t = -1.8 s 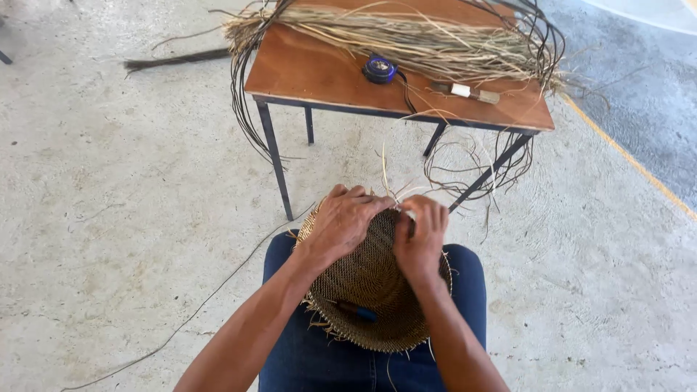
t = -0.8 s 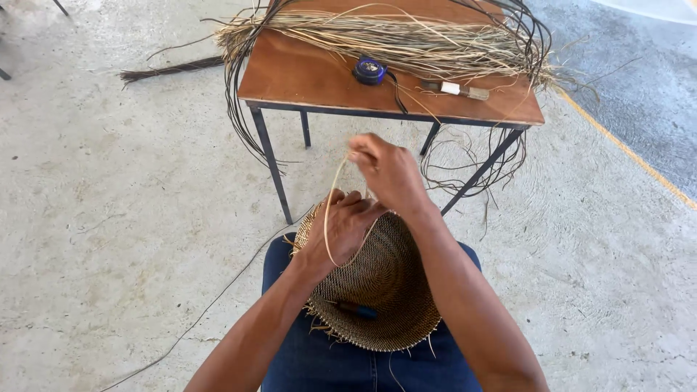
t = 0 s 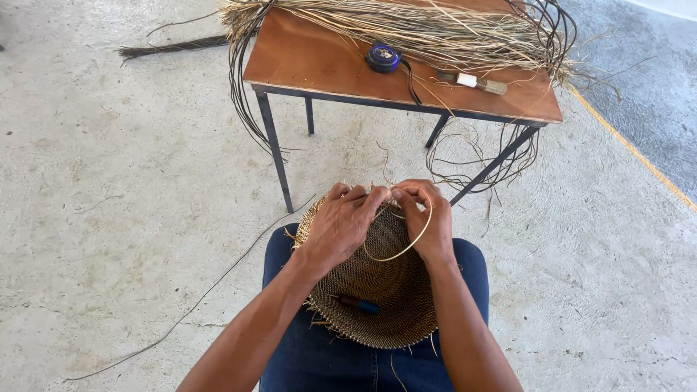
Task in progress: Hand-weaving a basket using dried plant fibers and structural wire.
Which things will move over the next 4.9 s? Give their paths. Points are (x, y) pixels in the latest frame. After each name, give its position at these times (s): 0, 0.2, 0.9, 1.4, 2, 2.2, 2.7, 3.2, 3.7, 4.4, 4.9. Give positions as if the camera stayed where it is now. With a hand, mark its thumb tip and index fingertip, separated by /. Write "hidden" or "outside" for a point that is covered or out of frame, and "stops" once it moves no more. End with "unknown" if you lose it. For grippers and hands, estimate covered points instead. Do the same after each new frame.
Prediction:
pale weaving fiber strand: (405, 250) (405, 250) (413, 205) (421, 209) (394, 175) (428, 211) (369, 265) (401, 267) (361, 309) (397, 294) (429, 262)
left hand: (370, 206)/(383, 190) (371, 207)/(383, 192) (375, 204)/(380, 197) (375, 206)/(380, 196) (376, 207)/(385, 205) (377, 206)/(395, 198) (375, 201)/(390, 198) (373, 199)/(389, 196) (377, 209)/(383, 196) (378, 211)/(381, 201) (369, 212)/(378, 194)
right hand: (396, 192)/(396, 187) (390, 197)/(392, 193) (405, 197)/(412, 179) (385, 216)/(393, 204) (390, 188)/(393, 184) (397, 219)/(392, 216) (352, 333)/(358, 332) (361, 291)/(347, 285) (388, 301)/(380, 281) (408, 186)/(403, 187) (377, 237)/(382, 224)

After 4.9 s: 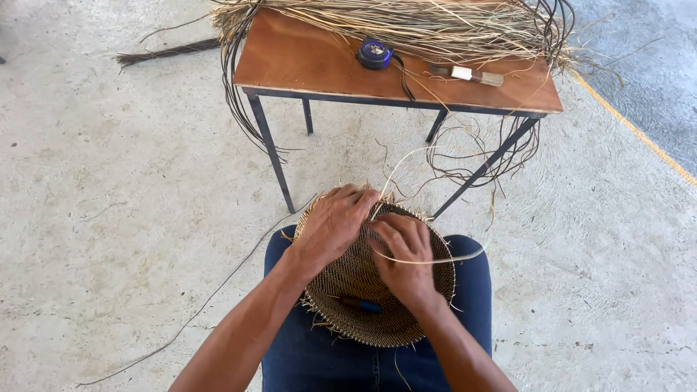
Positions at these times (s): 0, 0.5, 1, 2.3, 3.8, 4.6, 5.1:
pale weaving fiber strand: (425, 261) (416, 206) (392, 145) (353, 228) (419, 220) (426, 234) (417, 201)
right hand: (372, 236)/(376, 223) (394, 222)/(382, 212) (397, 170)/(405, 158) (377, 182)/(377, 175) (381, 209)/(385, 200) (380, 233)/(378, 219) (374, 264)/(386, 218)

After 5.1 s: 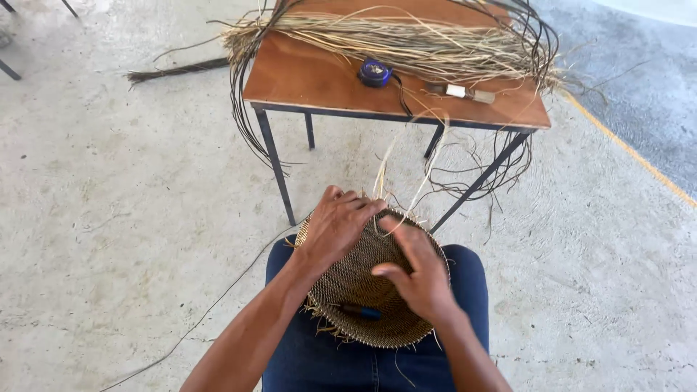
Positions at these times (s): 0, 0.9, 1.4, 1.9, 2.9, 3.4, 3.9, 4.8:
woven oval basket: (374, 275) (374, 276) (372, 283) (369, 267) (347, 228) (339, 255) (371, 280) (373, 268)
small knife with white-taped handle: (460, 91) (460, 91) (460, 91) (460, 91) (460, 91) (460, 91) (460, 88) (500, 197)
pale weaving fiber strand: (414, 205) (397, 270) (367, 325) (378, 311) (322, 223) (283, 270) (454, 307) (440, 340)
left hand: (361, 212)/(384, 202) (360, 210)/(379, 204) (348, 236)/(366, 219) (361, 206)/(357, 170) (301, 192)/(301, 168) (319, 190)/(327, 163) (367, 208)/(392, 196) (371, 199)/(395, 185)
right hand: (374, 267)/(385, 221) (375, 262)/(361, 256) (439, 264)/(436, 219) (424, 243)/(429, 215) (415, 300)/(421, 252) (452, 348)/(435, 312) (481, 95)/(471, 90) (476, 198)/(486, 202)

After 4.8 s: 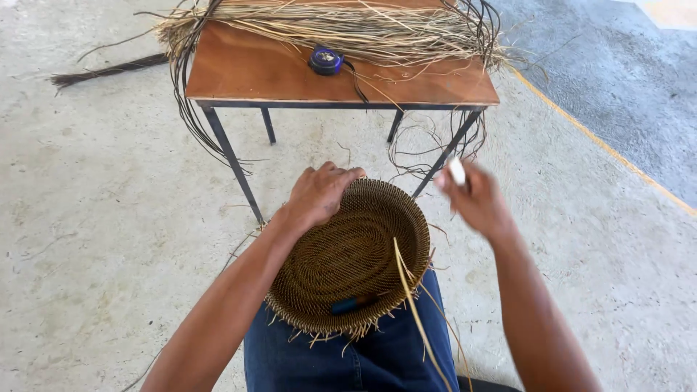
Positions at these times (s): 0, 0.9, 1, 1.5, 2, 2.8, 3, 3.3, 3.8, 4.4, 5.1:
small knife with white-taped handle: (458, 174) (467, 275) (464, 290) (448, 309) (438, 311) (444, 307) (445, 306) (447, 303) (459, 300) (470, 309) (444, 316)
pale weaving fiber strand: (416, 316) (416, 342) (410, 345) (427, 357) (429, 352) (416, 357) (421, 357) (418, 356) (426, 357) stops
left hand: (338, 189)/(360, 173) (402, 316)/(392, 309) (403, 316)/(395, 301) (407, 329)/(400, 313) stops
right hand: (437, 178)/(447, 181) (473, 279)/(468, 267) (464, 294)/(460, 278) (440, 309)/(452, 276) (427, 308)/(439, 277) (433, 307)/(440, 279) (435, 308)/(440, 279) (438, 308)/(442, 279) (450, 306)/(448, 280) (466, 310)/(467, 280) (431, 314)/(442, 281)

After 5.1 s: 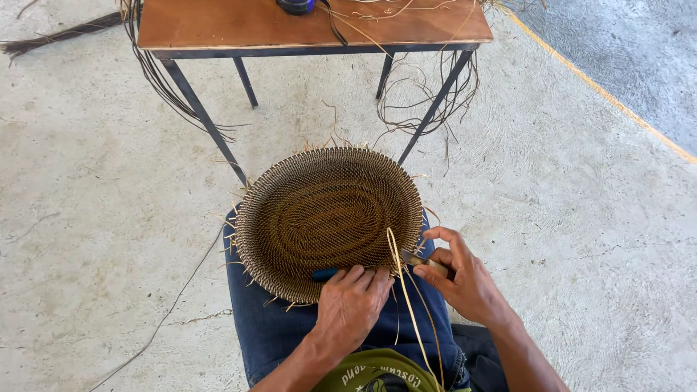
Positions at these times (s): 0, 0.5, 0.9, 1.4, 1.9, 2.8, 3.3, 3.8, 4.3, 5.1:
small knife with white-taped handle: (427, 265) (431, 260) (438, 258) (499, 227) (433, 262) (434, 264) (437, 263) (496, 235) (446, 260) (440, 269)
right hand: (418, 268)/(428, 235) (421, 266)/(427, 237) (427, 265)/(428, 238) (493, 237)/(489, 217) (420, 269)/(427, 246) (419, 268)/(427, 245) (423, 268)/(427, 249) (488, 245)/(483, 226) (430, 269)/(427, 245) (428, 274)/(425, 248)

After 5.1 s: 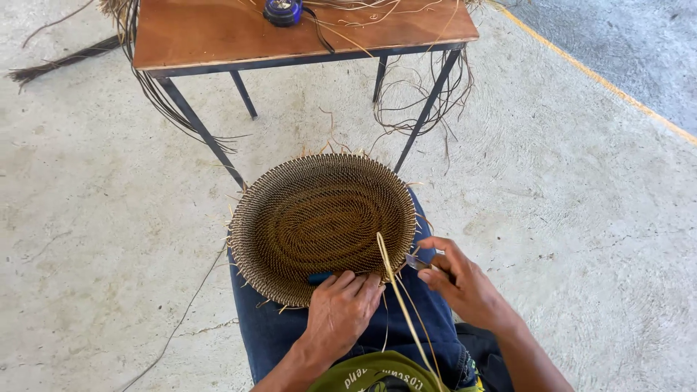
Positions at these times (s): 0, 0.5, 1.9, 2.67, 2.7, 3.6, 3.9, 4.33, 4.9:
woven oval basket: (323, 230) (322, 228) (327, 214) (335, 247) (333, 246) (330, 246) (329, 245) (326, 241) (327, 239)
small knife with white-taped handle: (429, 268) (426, 258) (338, 10) stops
pale weaving fiber strand: (405, 310) (414, 302) (371, 236) (414, 255) (414, 246) (361, 249) (351, 267) (356, 229) (350, 226)
left hand: (380, 291)/(378, 272) (380, 292)/(375, 272) (307, 284)/(312, 265) (394, 313)/(390, 282) (396, 312)/(391, 280) (310, 170)/(309, 154) (308, 167)/(305, 156) (309, 164)/(303, 159) (313, 151)/(307, 148)
right hand: (423, 273)/(419, 247) (428, 267)/(425, 243) (478, 231)/(471, 234) (402, 246)/(416, 214) (401, 243)/(416, 210) (366, 183)/(359, 160) (336, 174)/(346, 162) (333, 166)/(341, 159) (337, 165)/(341, 157)

